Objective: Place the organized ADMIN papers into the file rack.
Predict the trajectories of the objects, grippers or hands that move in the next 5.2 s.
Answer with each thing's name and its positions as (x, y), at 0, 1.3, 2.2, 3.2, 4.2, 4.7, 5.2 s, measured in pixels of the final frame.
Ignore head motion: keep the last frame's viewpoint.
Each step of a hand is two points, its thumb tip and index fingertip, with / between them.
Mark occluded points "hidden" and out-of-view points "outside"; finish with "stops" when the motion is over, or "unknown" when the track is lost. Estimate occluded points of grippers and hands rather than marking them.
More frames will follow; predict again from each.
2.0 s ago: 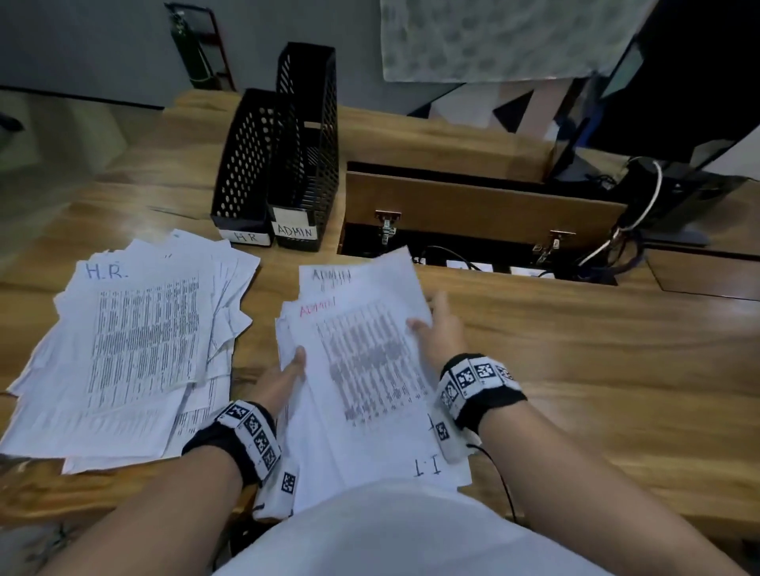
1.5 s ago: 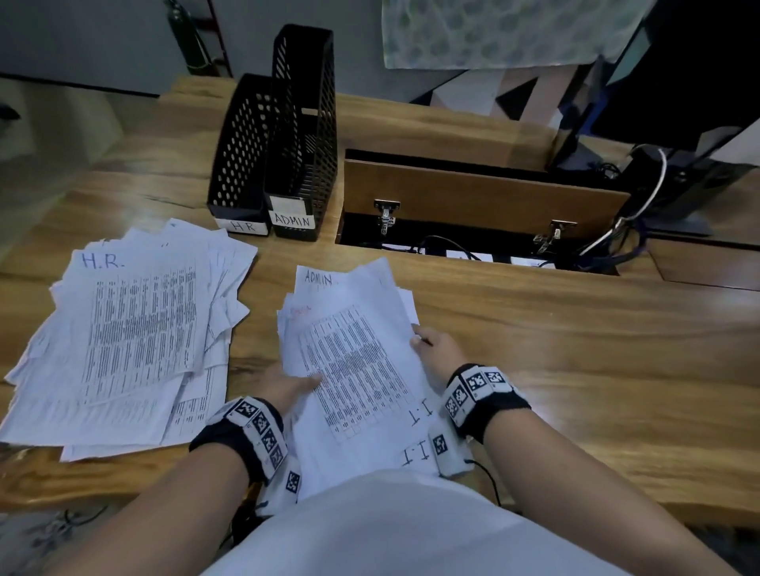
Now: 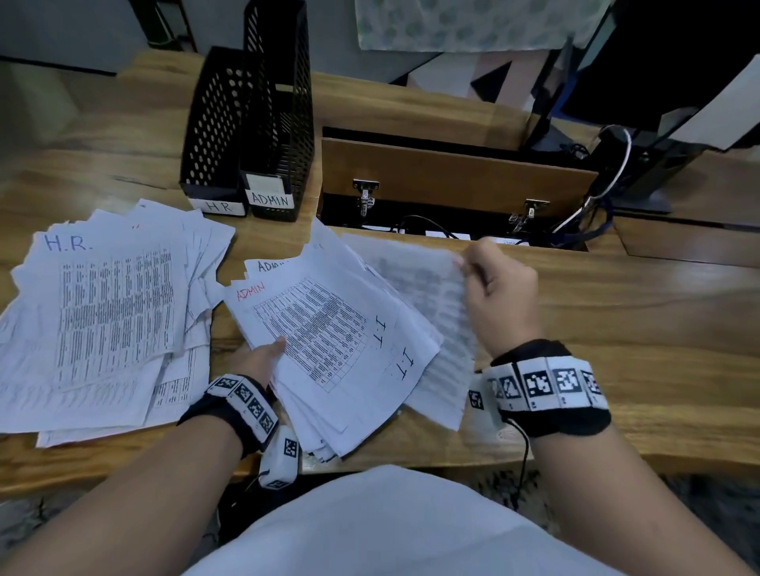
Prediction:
stack of ADMIN papers: (338, 338) (342, 326) (391, 257) (444, 252) (384, 246) (378, 263) (377, 244)
left hand: (283, 332)/(279, 342) (308, 333)/(300, 324) (347, 259)/(325, 217) (347, 271)/(336, 245) (347, 248)/(324, 209) (347, 257)/(330, 225) (354, 249)/(334, 214)
right hand: (467, 257)/(468, 273) (404, 327)/(435, 307) (445, 238)/(482, 201) (350, 275)/(359, 187) (424, 253)/(439, 224) (412, 268)/(431, 236) (413, 256)/(424, 235)

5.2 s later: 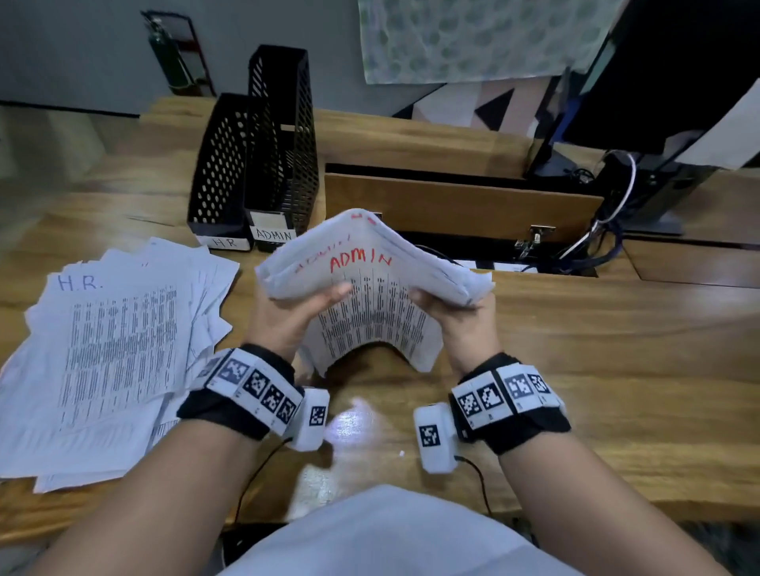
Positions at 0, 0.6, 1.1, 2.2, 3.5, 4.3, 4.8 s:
stack of ADMIN papers: (370, 285) (374, 307) (372, 312) (378, 284) (373, 331) (371, 321) (382, 319)
left hand: (348, 290)/(327, 256) (330, 288)/(315, 268) (335, 300)/(320, 260) (318, 322)/(309, 291) (326, 338)/(314, 311) (328, 329)/(318, 301) (334, 333)/(328, 314)
right hand: (408, 295)/(417, 275) (433, 301)/(451, 281) (421, 315)/(437, 275) (453, 310)/(463, 291) (481, 299)/(483, 291) (427, 322)/(443, 291) (444, 309)/(454, 275)

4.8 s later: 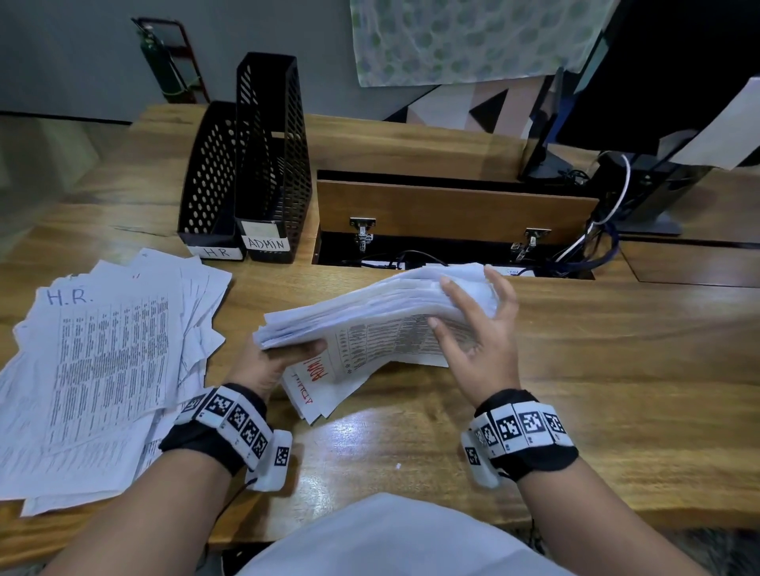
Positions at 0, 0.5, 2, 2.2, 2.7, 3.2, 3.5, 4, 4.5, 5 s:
stack of ADMIN papers: (374, 330) (378, 330) (377, 329) (381, 319) (382, 292) (382, 309) (371, 311) (366, 319) (365, 288) (349, 314)
left hand: (326, 346)/(320, 326) (323, 338)/(318, 319) (317, 323)/(311, 302) (340, 306)/(340, 288) (318, 294)/(301, 251) (351, 295)/(345, 276) (337, 292)/(319, 270) (332, 306)/(320, 277) (336, 273)/(326, 243) (305, 309)/(297, 287)
right hand: (437, 319)/(446, 285) (436, 335)/(450, 303) (440, 324)/(481, 284) (421, 320)/(429, 237) (439, 290)/(446, 265) (405, 310)/(418, 289) (412, 301)/(431, 268) (420, 291)/(435, 240) (398, 295)/(411, 284) (374, 318)/(389, 289)

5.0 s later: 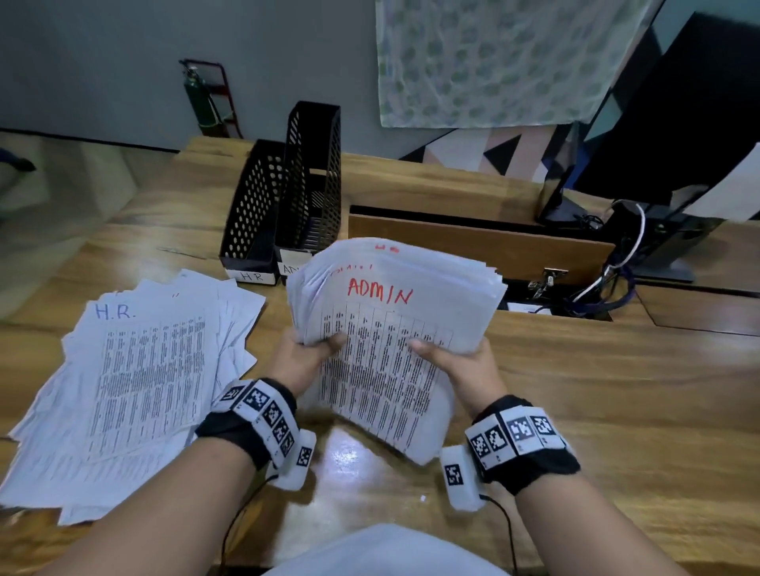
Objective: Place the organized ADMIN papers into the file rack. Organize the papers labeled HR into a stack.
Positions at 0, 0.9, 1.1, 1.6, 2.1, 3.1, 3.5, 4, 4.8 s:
stack of ADMIN papers: (386, 342) (325, 137) (294, 122) (290, 137) (299, 155) (288, 178) stops
pile of HR papers: (137, 390) (137, 390) (137, 390) (137, 390) (137, 390) (114, 366) (129, 378) (130, 392) (118, 391)
left hand: (345, 335)/(339, 314) (284, 234)/(286, 208) (280, 246)/(290, 216) (268, 248)/(286, 237) (274, 257)/(284, 241) (100, 368)/(78, 356) (106, 380)/(87, 387) (101, 421)/(64, 408) (80, 459)/(102, 440)
right hand: (412, 347)/(424, 321) (342, 148)/(338, 140) (314, 160)/(315, 121) (308, 184)/(312, 141) (288, 165)/(314, 175) (194, 343)/(221, 340) (243, 357)/(245, 358) (270, 375)/(265, 382) (229, 378)/(235, 382)

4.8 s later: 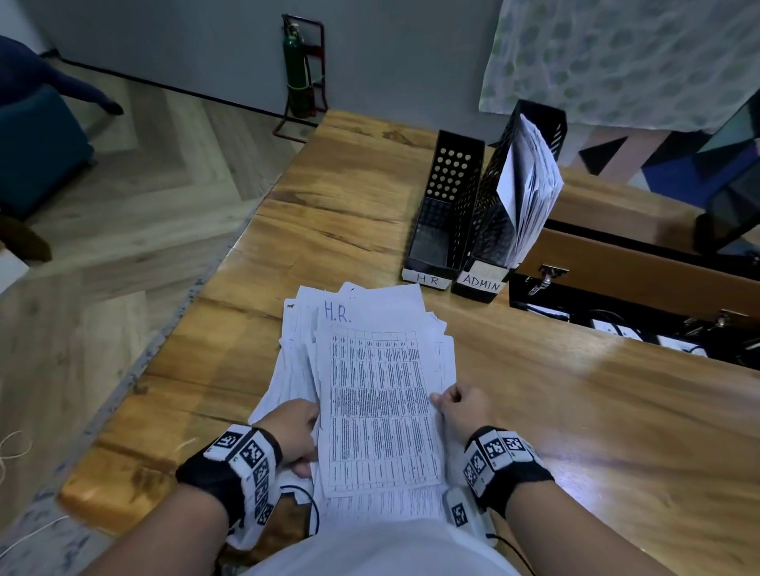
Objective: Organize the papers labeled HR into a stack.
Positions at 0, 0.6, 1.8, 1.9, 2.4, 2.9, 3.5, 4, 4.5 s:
pile of HR papers: (370, 404) (372, 396) (363, 398) (363, 398) (358, 388) (362, 392) (373, 411) (356, 401) (351, 388)
left hand: (315, 460)/(325, 441) (346, 386)/(328, 368) (331, 388)/(307, 373) (330, 385)/(310, 375) (308, 377)/(293, 372) (306, 380)/(291, 377) (321, 402)/(296, 391) (330, 394)/(292, 369) (301, 381)/(297, 369)
right hand: (434, 393)/(446, 400) (442, 379)/(438, 369) (435, 394)/(433, 389) (433, 400)/(433, 390) (434, 393)/(437, 393) (452, 394)/(458, 396) (478, 331)/(475, 339) (411, 405)/(423, 413) (451, 373)/(452, 383)

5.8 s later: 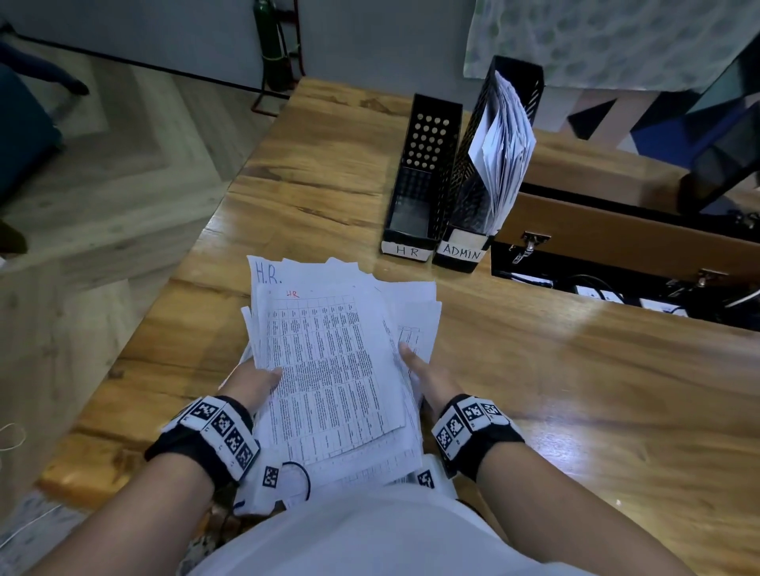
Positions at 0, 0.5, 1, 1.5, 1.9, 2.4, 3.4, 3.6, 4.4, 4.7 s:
pile of HR papers: (332, 374) (336, 377) (335, 379) (291, 350) (296, 354) (323, 370) (328, 381) (327, 383) (330, 382) (346, 375)
left hand: (281, 370)/(277, 362) (286, 372)/(284, 364) (285, 330)/(300, 344) (225, 350)/(216, 356) (235, 360)/(234, 361) (280, 356)/(279, 350) (270, 365)/(263, 366) (252, 375)/(259, 377) (269, 362)/(265, 370) (264, 398)/(253, 382)
right hand: (398, 345)/(392, 352) (551, 248)/(542, 253) (397, 345)/(400, 355) (404, 338)/(421, 345) (387, 350)/(401, 352) (344, 371)/(362, 353) (386, 395)/(379, 371) (389, 392)/(384, 374) (396, 397)/(370, 359) (424, 371)/(417, 371)

